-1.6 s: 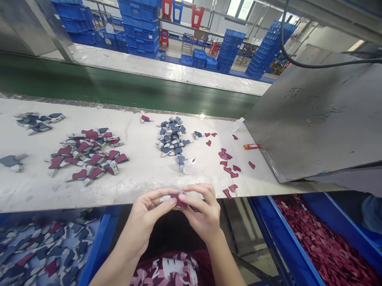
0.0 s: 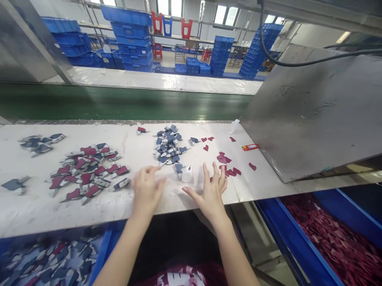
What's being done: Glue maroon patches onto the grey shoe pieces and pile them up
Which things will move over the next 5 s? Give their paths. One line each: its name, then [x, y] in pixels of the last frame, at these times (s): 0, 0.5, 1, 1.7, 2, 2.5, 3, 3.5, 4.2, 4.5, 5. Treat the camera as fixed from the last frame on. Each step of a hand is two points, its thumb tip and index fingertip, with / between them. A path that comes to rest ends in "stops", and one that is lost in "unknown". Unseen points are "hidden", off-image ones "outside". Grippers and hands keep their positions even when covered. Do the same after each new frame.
translucent glue bottle: [187, 175] [214, 179] [207, 182] [196, 188] [196, 188] [199, 190] [195, 191] [192, 190] [188, 189] [203, 187] [191, 172]
grey shoe piece: [178, 169] [184, 168] [176, 189] [171, 186] [172, 185] [172, 185] [170, 186] stops
left hand: [163, 177]/[159, 169] [182, 174]/[183, 168] [174, 188]/[175, 187] [168, 189]/[168, 186] [168, 190]/[168, 187] [168, 190]/[167, 186] [168, 190]/[168, 186] [166, 190]/[168, 186] [165, 190]/[168, 186] [168, 190]/[168, 186] [165, 191]/[166, 184]
right hand: [187, 184]/[204, 164] [206, 184]/[213, 182] [217, 177]/[207, 177] [189, 186]/[191, 183] [188, 186]/[190, 183] [193, 187]/[193, 186] [189, 189]/[189, 189] [185, 187]/[186, 185] [183, 187]/[184, 185] [198, 182]/[199, 182] [188, 174]/[198, 167]

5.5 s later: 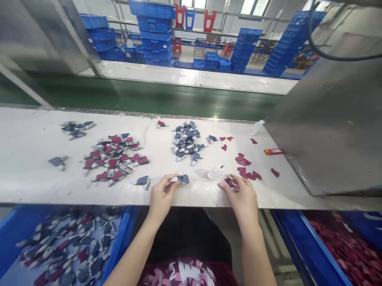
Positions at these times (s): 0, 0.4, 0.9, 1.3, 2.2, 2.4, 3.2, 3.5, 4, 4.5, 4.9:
grey shoe piece: [183, 180] [177, 178] [185, 187] [184, 190] [186, 193] [188, 193] [191, 195] stops
maroon patch: [230, 183] [225, 179] [198, 192] [191, 190] [192, 193] [192, 197] [196, 198] [195, 200] [193, 196] stops
left hand: [178, 182]/[179, 177] [174, 181]/[174, 176] [182, 190]/[180, 183] [183, 196]/[182, 190] [187, 197]/[184, 191] [187, 198]/[185, 191] [190, 200]/[191, 192] [190, 199]/[194, 193] [188, 197]/[193, 193] [189, 200]/[192, 193] [190, 200]/[191, 195]
right hand: [221, 181]/[228, 176] [228, 183]/[222, 183] [202, 193]/[201, 193] [197, 190]/[198, 190] [197, 197]/[198, 193] [196, 193]/[194, 185] [198, 198]/[194, 191] [196, 197]/[195, 192] [200, 193]/[191, 194] [194, 197]/[191, 196] [199, 194]/[192, 193]

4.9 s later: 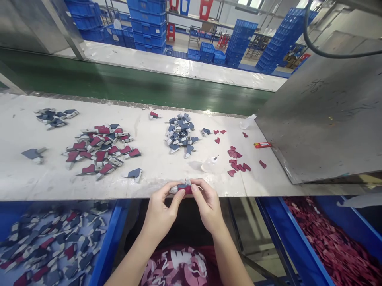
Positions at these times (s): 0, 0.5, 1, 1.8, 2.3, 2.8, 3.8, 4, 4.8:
translucent glue bottle: [209, 164] [209, 164] [209, 164] [209, 164] [209, 164] [209, 170] [207, 179] stops
grey shoe piece: [183, 188] [185, 191] [175, 187] [147, 159] stops
maroon patch: [187, 190] [186, 193] [176, 187] [148, 159] stops
grey shoe piece: [174, 147] [174, 147] [174, 147] [174, 147] [174, 147] [174, 146] [182, 170] stops
left hand: [184, 191]/[185, 186] [181, 192]/[187, 188] [175, 189]/[177, 187] [135, 162]/[137, 157] [133, 161]/[135, 158] [177, 151]/[175, 146] [182, 174]/[180, 170] stops
right hand: [193, 185]/[186, 185] [192, 187]/[190, 190] [184, 184]/[178, 181] [166, 173]/[163, 166] [213, 175]/[211, 169] [202, 174]/[210, 159] [198, 174]/[201, 170] stops

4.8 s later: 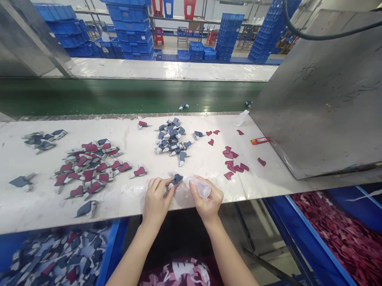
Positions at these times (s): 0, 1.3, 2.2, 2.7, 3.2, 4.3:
translucent glue bottle: [200, 187] [195, 190] [198, 188] [202, 167] [196, 168] [196, 168]
grey shoe piece: [249, 104] [249, 104] [249, 104] [249, 104] [249, 104] [183, 87]
left hand: [174, 185]/[173, 183] [174, 186]/[174, 183] [175, 185]/[174, 183] [144, 121]/[139, 118] [177, 97]/[164, 96] [178, 106]/[176, 105]
right hand: [192, 183]/[194, 178] [187, 187]/[187, 182] [189, 184]/[190, 180] [198, 171]/[209, 165] [224, 160]/[229, 150] [229, 152]/[229, 151]

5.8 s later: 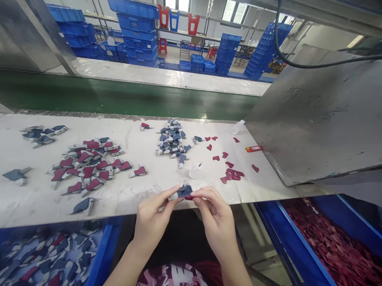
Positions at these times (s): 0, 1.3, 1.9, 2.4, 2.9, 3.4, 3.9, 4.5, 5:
grey shoe piece: [184, 191] [187, 199] [187, 203] [181, 199] [179, 193] [161, 191] [149, 193] [106, 175] [100, 181]
maroon patch: [189, 197] [190, 204] [193, 208] [186, 203] [181, 193] [162, 190] [150, 191] [107, 171] [105, 175]
left hand: [177, 198]/[181, 188] [185, 207]/[184, 195] [183, 214]/[183, 202] [178, 202]/[179, 199] [176, 198]/[176, 190] [161, 196]/[160, 189] [151, 194]/[152, 191] [103, 179]/[107, 174] [109, 175]/[106, 172]
right hand: [196, 197]/[189, 197] [195, 200]/[186, 194] [192, 209]/[188, 202] [187, 199]/[183, 199] [181, 196]/[175, 192] [162, 193]/[160, 189] [153, 185]/[149, 190] [146, 178]/[144, 168] [200, 188]/[199, 184]

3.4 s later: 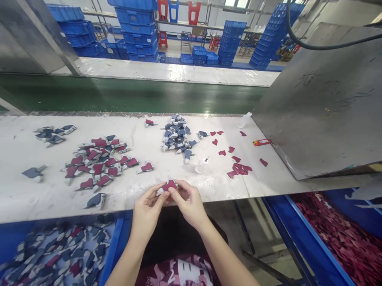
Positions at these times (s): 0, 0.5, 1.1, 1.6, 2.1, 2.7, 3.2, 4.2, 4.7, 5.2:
translucent glue bottle: [202, 166] [202, 166] [202, 166] [202, 166] [202, 166] [202, 166] [202, 166] [209, 178] [216, 187] [209, 188]
grey shoe piece: [168, 187] [156, 188] [114, 172] [109, 177] [115, 173] [149, 184] [151, 191] hidden hidden hidden
maroon patch: [169, 185] [157, 186] [116, 168] [113, 172] [125, 177] [150, 189] [152, 196] hidden hidden hidden
grey shoe piece: [188, 155] [188, 155] [188, 155] [188, 155] [188, 155] [188, 155] [188, 155] [189, 154] [183, 182] [184, 180]
left hand: [168, 191]/[167, 185] [158, 189]/[160, 187] [112, 176]/[115, 171] [117, 171]/[114, 169] [123, 169]/[122, 165] [151, 187]/[146, 176] [156, 193]/[150, 185] [191, 162]/[188, 154] [180, 176]/[182, 177] [183, 181]/[184, 177]
right hand: [170, 188]/[167, 185] [160, 181]/[156, 186] [153, 174]/[151, 164] [207, 183]/[206, 179] [199, 186]/[198, 182] [158, 191]/[154, 173] [162, 196]/[156, 180] [200, 176]/[206, 160] [207, 181]/[208, 176] [201, 182]/[201, 177]

